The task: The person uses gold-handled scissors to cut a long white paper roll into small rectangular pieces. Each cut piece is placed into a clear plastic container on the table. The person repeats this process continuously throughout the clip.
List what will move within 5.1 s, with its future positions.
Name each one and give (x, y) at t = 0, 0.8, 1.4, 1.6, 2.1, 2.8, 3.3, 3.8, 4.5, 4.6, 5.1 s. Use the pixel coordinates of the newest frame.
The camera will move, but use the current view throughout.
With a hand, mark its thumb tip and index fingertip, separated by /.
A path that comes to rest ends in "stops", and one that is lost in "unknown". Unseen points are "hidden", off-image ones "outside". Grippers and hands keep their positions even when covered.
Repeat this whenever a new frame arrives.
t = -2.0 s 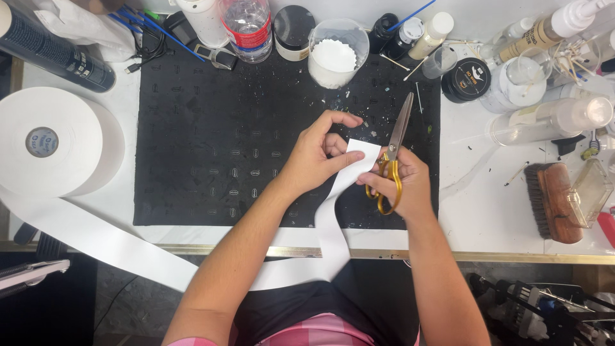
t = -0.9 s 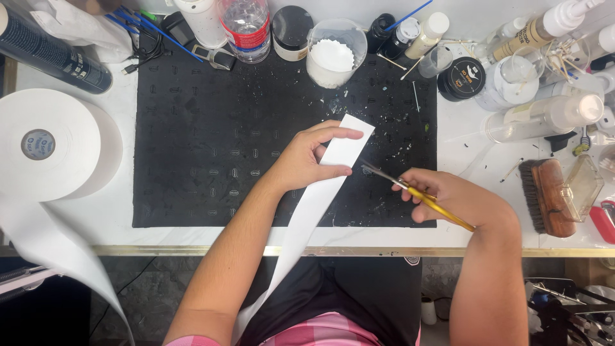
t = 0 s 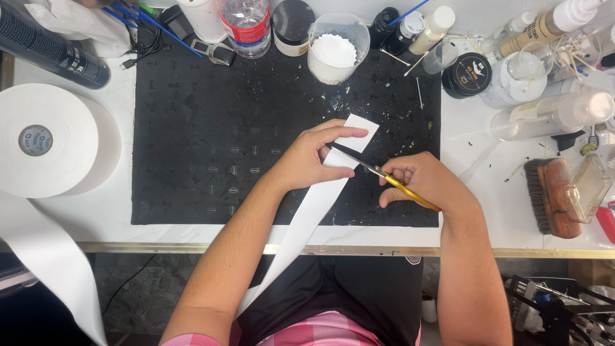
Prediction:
gold-handled scissors: (386, 177) (399, 176) (403, 176) (404, 175) (401, 152) (408, 152) (413, 153) (407, 153) (383, 177) (381, 172) (378, 168)
long white paper strip: (309, 211) (329, 166) (348, 167) (341, 177) (346, 203) (346, 200) (360, 208) (317, 205) (302, 199) (299, 200) (299, 204)
small white paper piece: (358, 133) (344, 38) (345, 43) (345, 52) hidden hidden hidden hidden hidden hidden hidden
left hand: (351, 179)/(366, 133) (343, 104)/(342, 39) (362, 100)/(340, 46) (351, 100)/(342, 47) (370, 156)/(374, 111) (364, 90)/(338, 66) (366, 169)/(344, 146) (344, 156)/(357, 130) (333, 163)/(351, 125) stops
right hand: (382, 204)/(388, 186) (393, 208)/(388, 187) (397, 207)/(391, 186) (397, 206)/(392, 184) (371, 170)/(381, 148) (371, 164)/(387, 147) (374, 162)/(392, 146) (377, 165)/(386, 147) (380, 213)/(377, 180) (377, 208)/(372, 178) (372, 196)/(373, 177)

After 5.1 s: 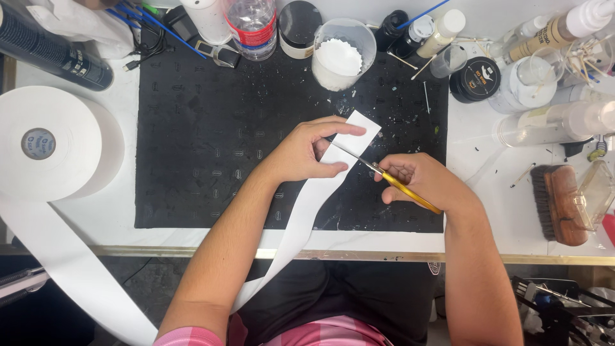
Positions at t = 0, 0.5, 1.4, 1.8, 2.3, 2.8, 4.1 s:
gold-handled scissors: (385, 175) (395, 164) (397, 157) (407, 153) (406, 193) (386, 183) (388, 176)
long white paper strip: (306, 210) (308, 212) (334, 217) (331, 220) (300, 200) (316, 207) (318, 212)
left hand: (343, 172)/(363, 133) (347, 172)/(364, 120) (369, 76)/(339, 64) (352, 183)/(339, 158) (335, 143)/(329, 140) (334, 172)/(354, 133) (334, 175)/(354, 130)
right hand: (378, 203)/(380, 183) (372, 174)/(375, 166) (358, 165)/(376, 152) (367, 158)/(385, 146) (407, 222)/(395, 200) (381, 215)/(375, 190) (382, 202)/(385, 187)

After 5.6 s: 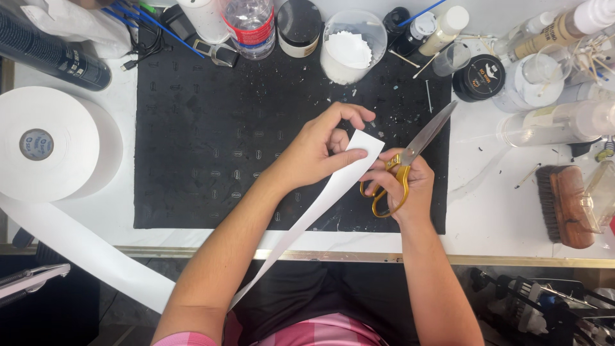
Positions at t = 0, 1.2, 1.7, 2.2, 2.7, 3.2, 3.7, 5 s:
gold-handled scissors: (405, 161) (383, 174) (381, 169) (394, 176) (395, 175) (399, 174) (405, 151) (421, 148)
long white paper strip: (323, 202) (303, 204) (302, 204) (318, 156) (311, 166) (303, 172) (308, 206) (306, 199)
small white paper piece: hidden hidden (355, 125) (359, 45) (364, 43) hidden hidden hidden
left hand: (365, 153)/(359, 126) (338, 167)/(355, 125) (338, 167)/(354, 122) (349, 102)/(355, 38) (350, 101)/(355, 51) (341, 91)/(350, 45) (373, 160)/(379, 118) (352, 163)/(375, 134)
right hand: (375, 170)/(383, 157) (379, 205)/(372, 182) (375, 196)/(381, 181) (403, 201)/(383, 186) (397, 202)/(383, 186) (401, 200)/(384, 183) (365, 165)/(381, 148) (399, 163)/(401, 146)

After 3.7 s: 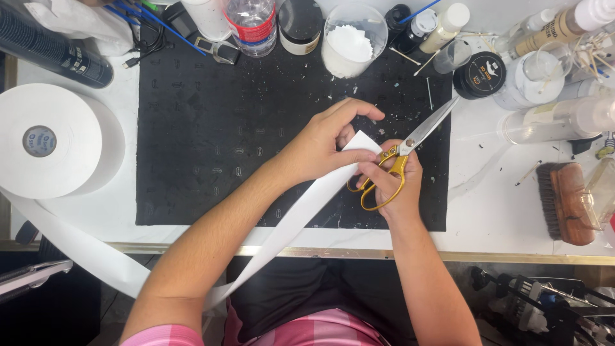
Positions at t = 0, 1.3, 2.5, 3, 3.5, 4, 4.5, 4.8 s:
gold-handled scissors: (405, 149) (420, 146) (397, 165) (398, 172) (397, 176) (406, 166) (422, 137) (424, 121)
long white paper strip: (309, 204) (308, 197) (309, 198) (305, 184) (310, 147) (315, 172) (305, 199) (303, 186)
small white paper piece: hidden hidden (376, 121) (365, 93) (357, 35) (351, 40) stops
left hand: (373, 157)/(380, 116) (353, 161)/(375, 132) (351, 163)/(374, 119) (349, 145)/(363, 88) (348, 100)/(355, 44) (366, 130)/(369, 77) (362, 172)/(372, 143) (360, 150)/(372, 129)
right hand: (366, 163)/(381, 146) (399, 161)/(401, 144) (389, 192)/(391, 174) (393, 192)/(391, 185) (393, 200)/(388, 188) (393, 177)/(388, 172) (383, 149)/(400, 134) (390, 135)/(406, 119)

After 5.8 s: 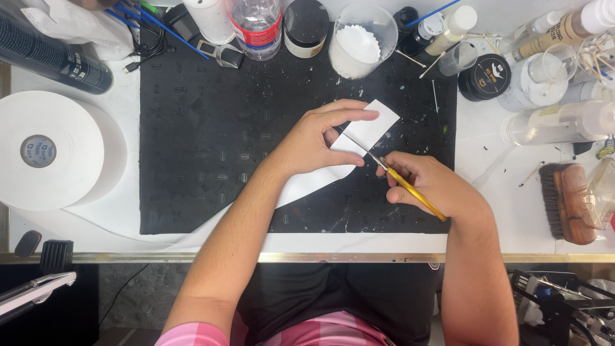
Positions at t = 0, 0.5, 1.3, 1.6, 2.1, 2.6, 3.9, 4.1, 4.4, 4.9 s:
gold-handled scissors: (390, 171) (395, 172) (411, 167) (410, 157) (440, 137) (400, 195) (378, 173) (387, 178) stops
long white paper strip: (303, 185) (304, 172) (323, 153) (321, 191) (313, 184) (305, 172) (301, 175) (295, 163) (219, 141) (221, 148)
small white paper piece: (373, 124) (369, 83) hidden hidden hidden hidden hidden hidden hidden hidden
small white paper piece: hidden hidden hidden hidden hidden hidden (363, 113) (363, 83) (360, 34) hidden
left hand: (361, 165)/(376, 115) (366, 144)/(371, 73) (376, 124)/(390, 56) (377, 191)/(398, 121) (358, 173)/(375, 147) (348, 146)/(363, 108) (345, 148)/(361, 102) (345, 125)/(356, 72) (341, 81)/(356, 24) (336, 79)/(360, 29)
right hand: (384, 200)/(383, 178) (382, 197)/(388, 187) (413, 202)/(391, 179) (377, 168)/(389, 154) (403, 145)/(418, 132) (391, 215)/(389, 202) (366, 199)/(379, 189) (376, 198)/(379, 192) (374, 197)/(379, 193) (377, 201)/(380, 192)

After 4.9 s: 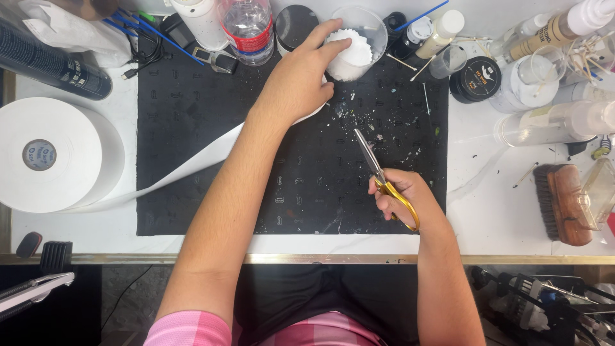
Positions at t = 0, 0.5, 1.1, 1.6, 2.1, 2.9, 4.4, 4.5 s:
gold-handled scissors: (382, 180) (359, 158) (370, 156) (384, 155) (384, 158) (365, 161) (368, 156) (369, 155)
long white paper strip: (216, 152) (205, 230) (257, 209) (199, 205) (290, 185) (291, 199) stops
clear plastic container: (355, 43) (355, 43) (355, 43) (344, 38) (329, 93) (320, 88) (324, 83) (325, 81)
left hand: (327, 85)/(349, 37) (314, 172)/(323, 134) (105, 181)/(21, 150) (331, 98)/(337, 61) (319, 110)/(325, 101) (317, 103)/(324, 94) (319, 85)/(325, 77) (323, 83)/(327, 78)
right hand: (369, 203)/(374, 194) (316, 177)/(335, 160) (327, 168)/(350, 150) (336, 160)/(363, 147) (337, 162)/(362, 150) (319, 176)/(340, 161) (323, 172)/(343, 156) (323, 171)/(343, 156)

